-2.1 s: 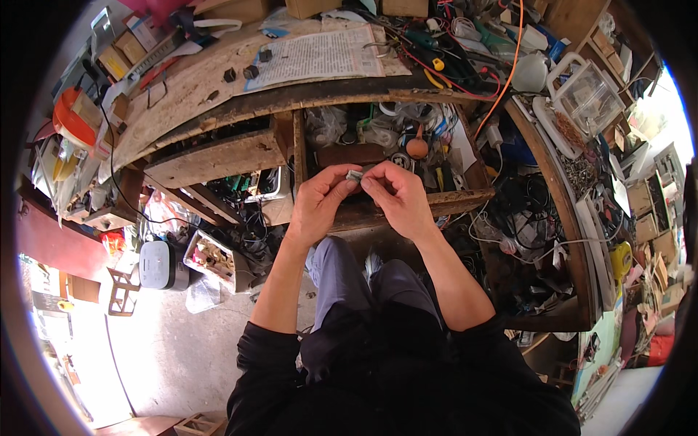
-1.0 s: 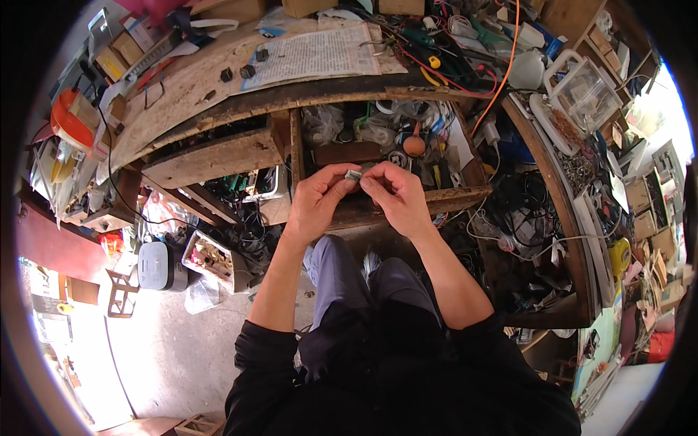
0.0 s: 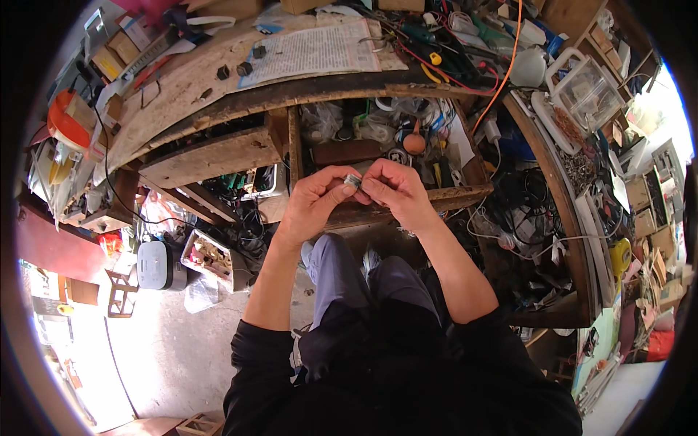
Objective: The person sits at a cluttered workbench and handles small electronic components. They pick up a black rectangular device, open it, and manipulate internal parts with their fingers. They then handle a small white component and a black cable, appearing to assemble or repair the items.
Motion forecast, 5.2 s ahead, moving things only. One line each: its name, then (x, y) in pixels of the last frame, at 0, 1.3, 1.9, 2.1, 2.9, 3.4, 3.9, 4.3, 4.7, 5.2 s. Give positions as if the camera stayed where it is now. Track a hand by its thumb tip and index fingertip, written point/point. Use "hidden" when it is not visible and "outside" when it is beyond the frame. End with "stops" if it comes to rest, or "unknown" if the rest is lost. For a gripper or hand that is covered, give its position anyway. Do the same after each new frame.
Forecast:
left hand: (350, 188)/(358, 176) (350, 188)/(356, 178) (347, 188)/(344, 172) (349, 191)/(346, 175) (353, 192)/(352, 175) (352, 188)/(350, 172) (349, 188)/(351, 167) (345, 183)/(346, 165) stops

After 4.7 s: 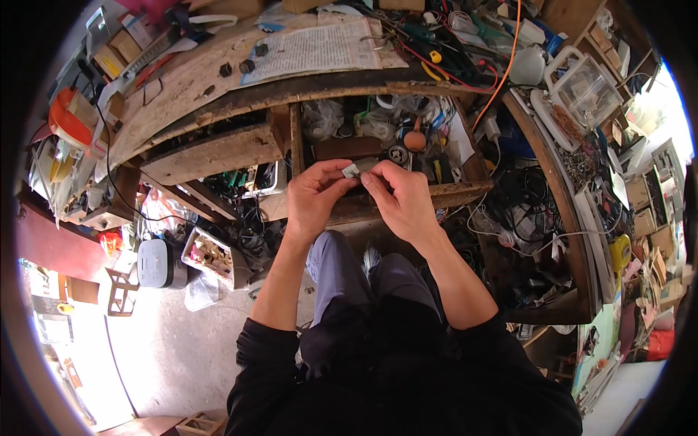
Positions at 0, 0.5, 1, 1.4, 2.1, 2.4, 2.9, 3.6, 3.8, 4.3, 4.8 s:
small white component: (350, 170) (352, 173) (343, 166) (346, 169) (352, 171) (348, 167) (349, 169) (350, 168) (353, 170) (358, 156) (350, 162)
dark metal tweezers: hidden hidden hidden hidden hidden hidden hidden (387, 173) (376, 171) (379, 156) (372, 161)
left hand: (349, 182)/(348, 163) (347, 182)/(346, 166) (341, 175)/(339, 158) (343, 178)/(340, 164) (348, 181)/(345, 168) (347, 177)/(344, 164) (347, 178)/(344, 166) (348, 178)/(348, 163) (350, 180)/(351, 163) (348, 173)/(348, 163) (342, 166)/(344, 163)
right hand: (365, 177)/(372, 178) (361, 177)/(369, 181) (359, 175)/(368, 178) (358, 174)/(367, 177) (357, 177)/(364, 177) (362, 176)/(370, 174) (360, 178)/(367, 177) (368, 171)/(372, 164) (363, 175)/(364, 163) (371, 156)/(364, 160) (358, 165)/(355, 165)

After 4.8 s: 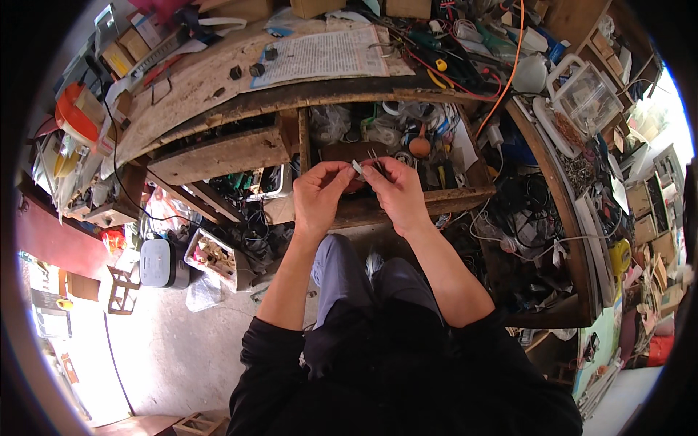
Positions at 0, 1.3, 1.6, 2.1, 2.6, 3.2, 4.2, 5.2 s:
dark metal tweezers: (378, 166) (375, 175) (384, 165) hidden hidden hidden (401, 70) (401, 70)
left hand: (349, 170)/(351, 167) (349, 181)/(349, 175) (349, 178)/(349, 173) (364, 173)/(360, 168) (363, 178)/(356, 173) (353, 175)/(352, 174) (347, 172)/(350, 168) (343, 173)/(346, 177)
right hand: (365, 169)/(361, 170) (359, 185)/(359, 177) (369, 174)/(368, 168) (365, 179)/(363, 159) (248, 216)/(249, 200) (403, 105)/(405, 98) (363, 176)/(364, 171) (359, 177)/(365, 176)

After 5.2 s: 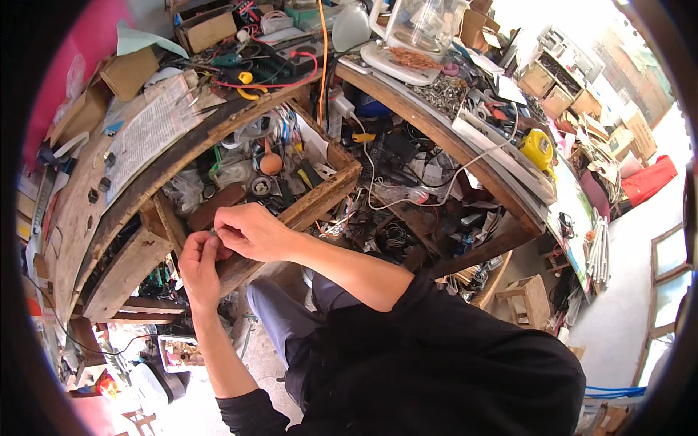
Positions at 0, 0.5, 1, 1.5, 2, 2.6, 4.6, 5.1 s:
black power cable with plug: hidden hidden hidden hidden hidden hidden (265, 166) (224, 130)
tiny electronic part with wire leads: (213, 233) (210, 235) hidden hidden hidden hidden (213, 196) hidden
left hand: (210, 236)/(215, 237) (207, 237)/(213, 238) (220, 234)/(222, 238) (274, 198)/(266, 200) (279, 204)/(270, 206) (285, 207)/(276, 210) (213, 199)/(214, 194) (192, 218)/(195, 217)
right hand: (221, 235)/(226, 230) (223, 243)/(218, 232) (307, 158)/(303, 157) (389, 144)/(395, 145) (405, 164)/(409, 156) (397, 135)/(392, 126) (250, 270)/(239, 272) (366, 104)/(392, 83)

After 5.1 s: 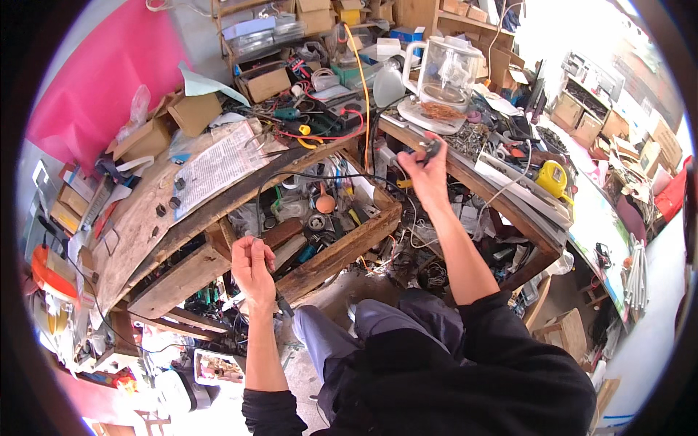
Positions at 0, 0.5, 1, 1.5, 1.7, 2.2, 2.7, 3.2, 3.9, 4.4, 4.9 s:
black power cable with plug: (286, 174) (309, 181) (300, 167) (303, 182) (302, 184) (304, 186) (303, 190) (306, 188) (300, 212) (305, 202) (306, 207)
left hand: (255, 242)/(257, 242) (280, 245)/(282, 246) (285, 249)/(288, 251) (285, 251)/(286, 253) (284, 251)/(285, 253) (285, 252)/(285, 254) (285, 254)/(287, 256) (285, 253)/(286, 255) (291, 250)/(295, 250) (297, 252)/(303, 252) (297, 253)/(304, 256)
right hand: (401, 154)/(421, 135) (384, 177)/(391, 169) (391, 181)/(380, 188) (374, 184)/(378, 185) (372, 186)/(378, 185) (371, 180)/(374, 184) (371, 177)/(375, 186) (370, 175)/(377, 190) (389, 183)/(385, 188) (304, 245)/(296, 243) (302, 249)/(299, 248)

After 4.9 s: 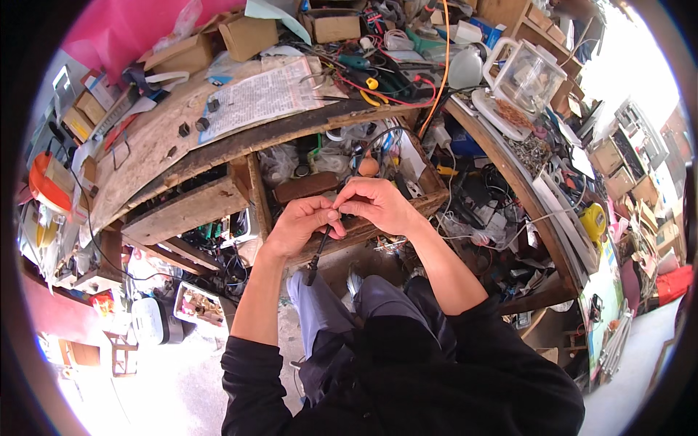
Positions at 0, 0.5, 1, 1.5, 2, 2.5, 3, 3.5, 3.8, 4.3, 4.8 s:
black power cable with plug: (358, 163) (352, 168) (350, 173) (347, 174) (360, 167) (368, 149) (368, 159) (371, 155) (370, 156) (372, 154) (375, 149)
tiny electronic part with wire leads: (334, 210) (337, 204) (338, 204) (359, 193) (411, 186) (411, 176) (391, 188) (387, 190) (388, 192) (386, 199) (373, 217)
left hand: (335, 210)/(340, 215) (332, 204)/(340, 209) (332, 205)/(337, 210) (324, 217)/(341, 198) (359, 215)/(377, 197) (352, 198)/(346, 192) (354, 208)/(345, 206) (351, 211)/(346, 205) (353, 212)/(349, 204) (355, 221)/(349, 209) (359, 242)/(361, 209)
right hand: (342, 208)/(338, 205) (343, 201)/(341, 201) (343, 203)/(342, 204) (363, 189)/(360, 192) (419, 184)/(413, 187) (418, 176)/(417, 177) (400, 191)/(405, 189) (395, 197)/(400, 195) (396, 196)/(401, 195) (394, 201)/(400, 202) (380, 221)/(387, 222)

